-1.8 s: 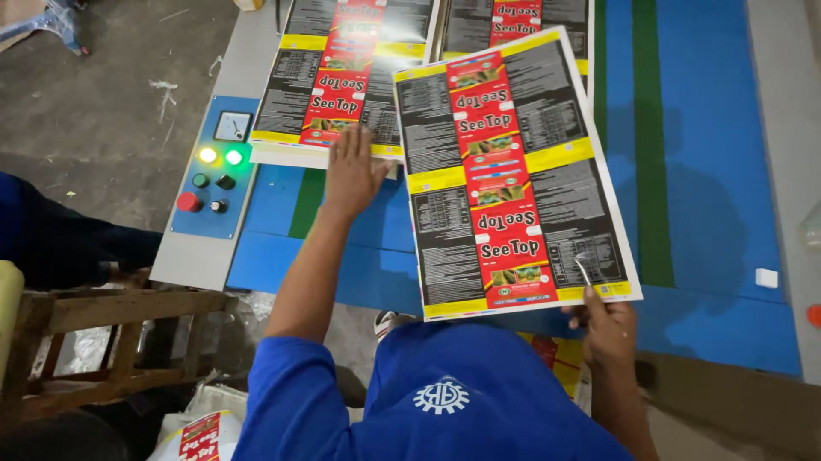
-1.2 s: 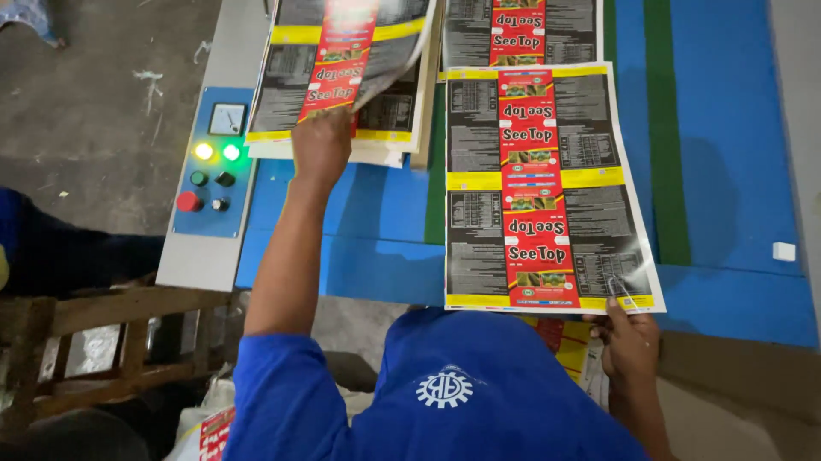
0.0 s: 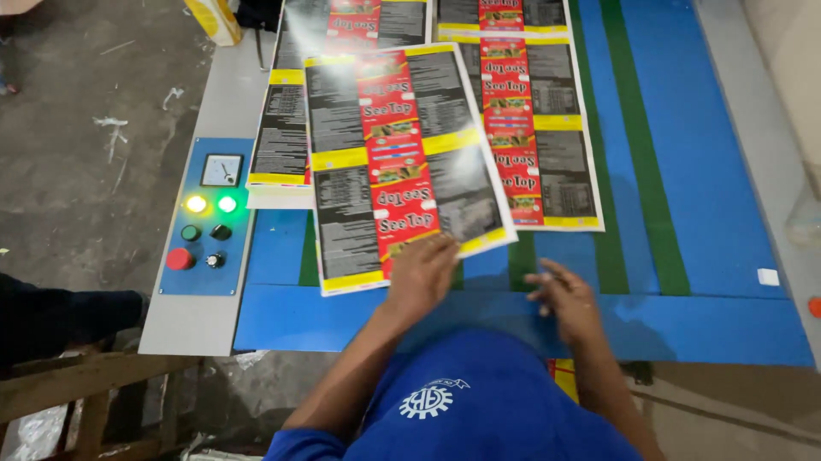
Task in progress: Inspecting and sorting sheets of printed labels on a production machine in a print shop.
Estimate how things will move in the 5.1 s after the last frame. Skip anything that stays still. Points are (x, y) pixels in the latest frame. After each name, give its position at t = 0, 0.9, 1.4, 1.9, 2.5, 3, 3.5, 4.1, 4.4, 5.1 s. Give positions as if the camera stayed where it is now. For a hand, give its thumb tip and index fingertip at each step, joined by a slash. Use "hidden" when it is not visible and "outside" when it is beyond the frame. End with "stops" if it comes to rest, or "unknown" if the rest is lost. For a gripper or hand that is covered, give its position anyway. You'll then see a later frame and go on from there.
printed SeeTop label sheet: (398, 156) (530, 195) (528, 203) (512, 150) (503, 77) (503, 77) (503, 77) (503, 77) hidden hidden
printed SeeTop label sheet: (293, 77) (293, 77) (358, 103) (367, 137) (473, 179) (536, 203) (533, 202) (513, 155) (506, 63) (506, 63)
printed SeeTop label sheet: hidden hidden (271, 128) (271, 128) (271, 128) (271, 128) (344, 92) (339, 101) (345, 102) (473, 177)
left hand: (452, 259)/(454, 246) (386, 197)/(369, 171) (386, 199)/(381, 199) (413, 227)/(413, 219) (454, 241)/(453, 228) (385, 202)/(371, 174) (362, 178)/(359, 182) (368, 198)/(363, 195) (400, 221)/(405, 208) (392, 233)/(382, 214)
right hand: (551, 274)/(547, 260) (617, 315)/(615, 307) (611, 326)/(609, 317) (590, 257)/(582, 253) (562, 285)/(557, 277) (622, 318)/(617, 311) (616, 319)/(612, 311) (589, 252)/(584, 248) (558, 275)/(557, 258) (593, 290)/(588, 285)

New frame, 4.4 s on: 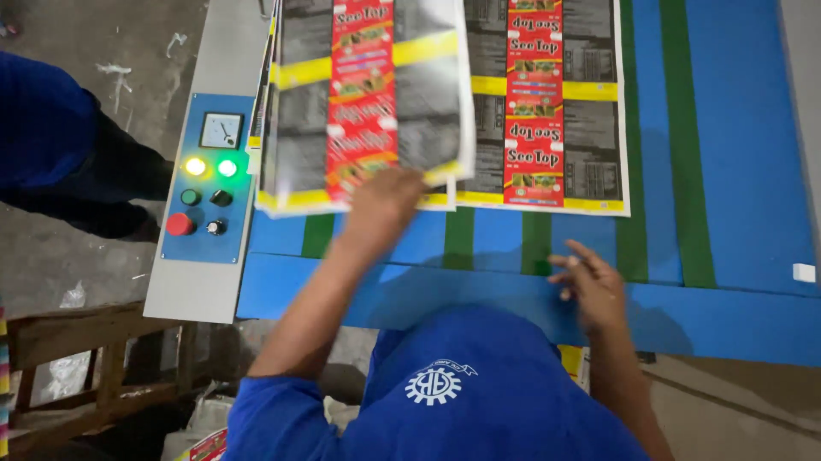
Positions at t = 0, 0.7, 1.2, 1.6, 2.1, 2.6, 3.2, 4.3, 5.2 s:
printed SeeTop label sheet: (363, 67) (497, 155) (552, 182) (547, 178) (540, 110) (535, 40) (535, 40) (535, 40) hidden
printed SeeTop label sheet: hidden (359, 90) (365, 72) (375, 94) (378, 105) (426, 149) (543, 176) (541, 111) (538, 20)
printed SeeTop label sheet: hidden hidden hidden (276, 102) (276, 102) (276, 102) (276, 102) (379, 92) (503, 149)
left hand: (415, 198)/(421, 185) (406, 210)/(397, 189) (359, 167)/(363, 162) (386, 173)/(381, 174) (406, 194)/(406, 185) (489, 275)/(495, 253) (399, 171)/(383, 137) (409, 189)/(407, 186) (415, 172)/(414, 157)
right hand: (576, 261)/(576, 243) (612, 279)/(606, 273) (650, 308)/(646, 299) (632, 304)/(626, 296) (621, 227)/(613, 221) (543, 258)/(534, 251) (635, 302)/(631, 296) (616, 211)/(610, 206) (609, 274)/(604, 268)

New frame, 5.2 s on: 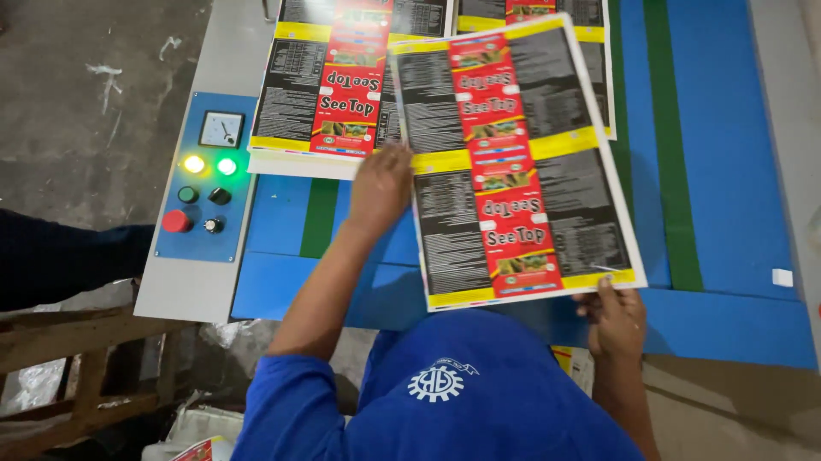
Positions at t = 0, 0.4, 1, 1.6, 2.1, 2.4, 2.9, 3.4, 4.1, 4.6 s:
printed SeeTop label sheet: (503, 156) (561, 188) (569, 168) (526, 101) (529, 25) (529, 25) (529, 25) (529, 25) hidden hidden
printed SeeTop label sheet: (357, 38) (357, 38) (360, 72) (371, 98) (457, 161) (544, 182) (549, 195) (536, 156) (562, 74) (562, 74)
printed SeeTop label sheet: hidden hidden hidden hidden hidden (345, 47) (345, 47) (345, 47) (415, 80) (515, 166)
left hand: (414, 178)/(413, 163) (392, 175)/(379, 147) (367, 171)/(362, 174) (378, 195)/(375, 189) (521, 292)/(533, 276) (488, 268)/(497, 248) (421, 183)/(418, 144) (404, 178)/(402, 146) (449, 212)/(456, 193) (448, 215)/(450, 209)
right hand: (602, 280)/(597, 273) (645, 310)/(642, 302) (642, 299)/(642, 290) (589, 192)/(585, 188) (538, 278)/(529, 269) (628, 309)/(634, 294) (628, 318)/(635, 297) (598, 267)/(592, 264) (549, 238)/(545, 224) (573, 282)/(568, 276)

